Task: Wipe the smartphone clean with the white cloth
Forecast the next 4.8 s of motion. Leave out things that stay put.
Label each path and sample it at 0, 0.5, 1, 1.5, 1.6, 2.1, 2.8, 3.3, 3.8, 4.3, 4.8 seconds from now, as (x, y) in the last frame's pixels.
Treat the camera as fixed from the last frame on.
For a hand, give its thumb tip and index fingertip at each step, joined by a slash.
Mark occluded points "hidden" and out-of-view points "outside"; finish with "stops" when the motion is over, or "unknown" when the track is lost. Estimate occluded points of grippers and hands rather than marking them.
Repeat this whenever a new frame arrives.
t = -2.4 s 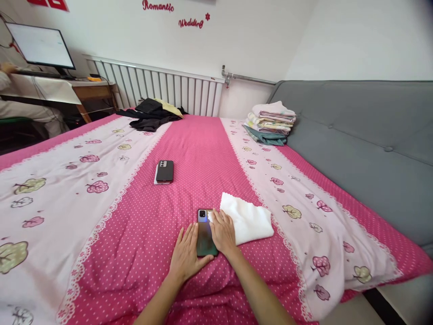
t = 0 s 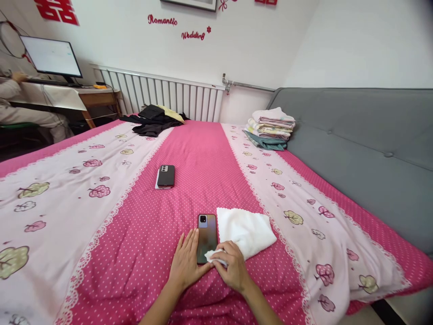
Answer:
right hand: (216, 259)/(210, 258) (212, 224)/(209, 222) (214, 231)/(209, 228) (216, 240)/(210, 238) (216, 236)/(210, 234) (216, 216)/(212, 214) stops

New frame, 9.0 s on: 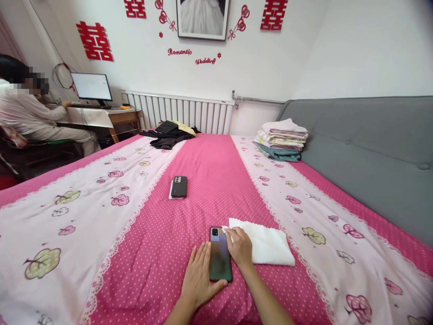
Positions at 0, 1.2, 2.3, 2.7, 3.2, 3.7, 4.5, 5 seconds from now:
right hand: (229, 232)/(225, 229) (229, 258)/(222, 253) (227, 245)/(222, 241) (228, 257)/(221, 254) (227, 230)/(223, 228) (227, 266)/(220, 265) (224, 235)/(219, 233) (225, 238)/(220, 236)

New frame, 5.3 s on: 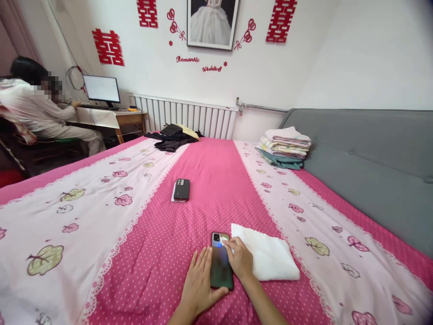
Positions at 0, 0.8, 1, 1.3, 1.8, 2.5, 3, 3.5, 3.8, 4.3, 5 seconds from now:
white cloth: (265, 255) (265, 256) (264, 255) (264, 255) (264, 254) (263, 250) (264, 255) (268, 271) (269, 271) (271, 266) (269, 266)
right hand: (227, 244)/(222, 241) (225, 247)/(219, 244) (226, 237)/(221, 235) (227, 248)/(221, 242) (229, 272)/(222, 269) (226, 230)/(222, 229) (231, 243)/(229, 235) (236, 281)/(230, 264) (236, 287)/(227, 269) (226, 244)/(220, 240) (228, 237)/(226, 229)

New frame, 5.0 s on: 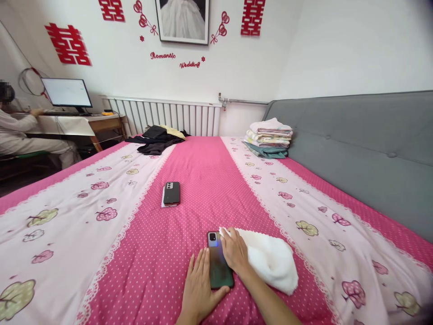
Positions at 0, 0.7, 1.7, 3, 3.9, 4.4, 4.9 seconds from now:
smartphone with iridescent back: (219, 258) (219, 258) (219, 258) (219, 258) (219, 258) (212, 234) (202, 202)
white cloth: (266, 258) (266, 262) (269, 269) (262, 259) (271, 270) (260, 248) (245, 221)
left hand: (225, 287)/(210, 252) (221, 285)/(211, 252) (223, 286)/(209, 252) (226, 288)/(208, 251) (219, 269)/(206, 246) (218, 235)/(200, 228) (204, 201)/(205, 199)
right hand: (223, 237)/(221, 229) (226, 255)/(223, 243) (223, 283)/(212, 279) (226, 236)/(220, 228) (230, 246)/(226, 248) (215, 222)/(212, 227) (206, 203)/(200, 204)

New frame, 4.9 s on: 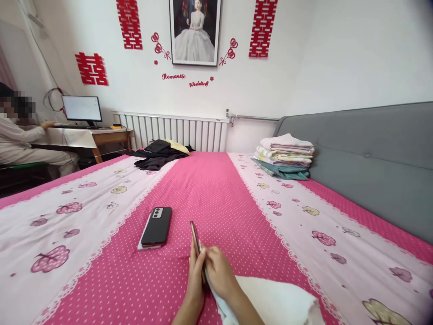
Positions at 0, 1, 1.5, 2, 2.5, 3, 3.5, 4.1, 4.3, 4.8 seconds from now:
smartphone with iridescent back: (198, 248) (207, 270) (195, 258) (201, 250) (211, 266) (218, 274) (209, 251) (194, 251) stops
white cloth: (272, 302) (269, 306) (257, 301) (256, 298) (260, 298) (263, 300) (257, 298) stops
left hand: (200, 247)/(203, 239) (198, 249)/(217, 247) (187, 258)/(203, 250) (191, 259)/(201, 249) (205, 255)/(222, 254) (214, 260)/(231, 255) (187, 270)/(196, 245) (178, 262)/(189, 244) (180, 249)/(201, 245) (181, 248)/(202, 246)
right hand: (203, 254)/(194, 252) (218, 245)/(212, 232) (186, 279)/(175, 272) (184, 274)/(179, 256) (210, 247)/(210, 224) (218, 240)/(221, 220) (179, 286)/(184, 246) (176, 290)/(180, 250) (184, 275)/(189, 241) (200, 258)/(208, 229)

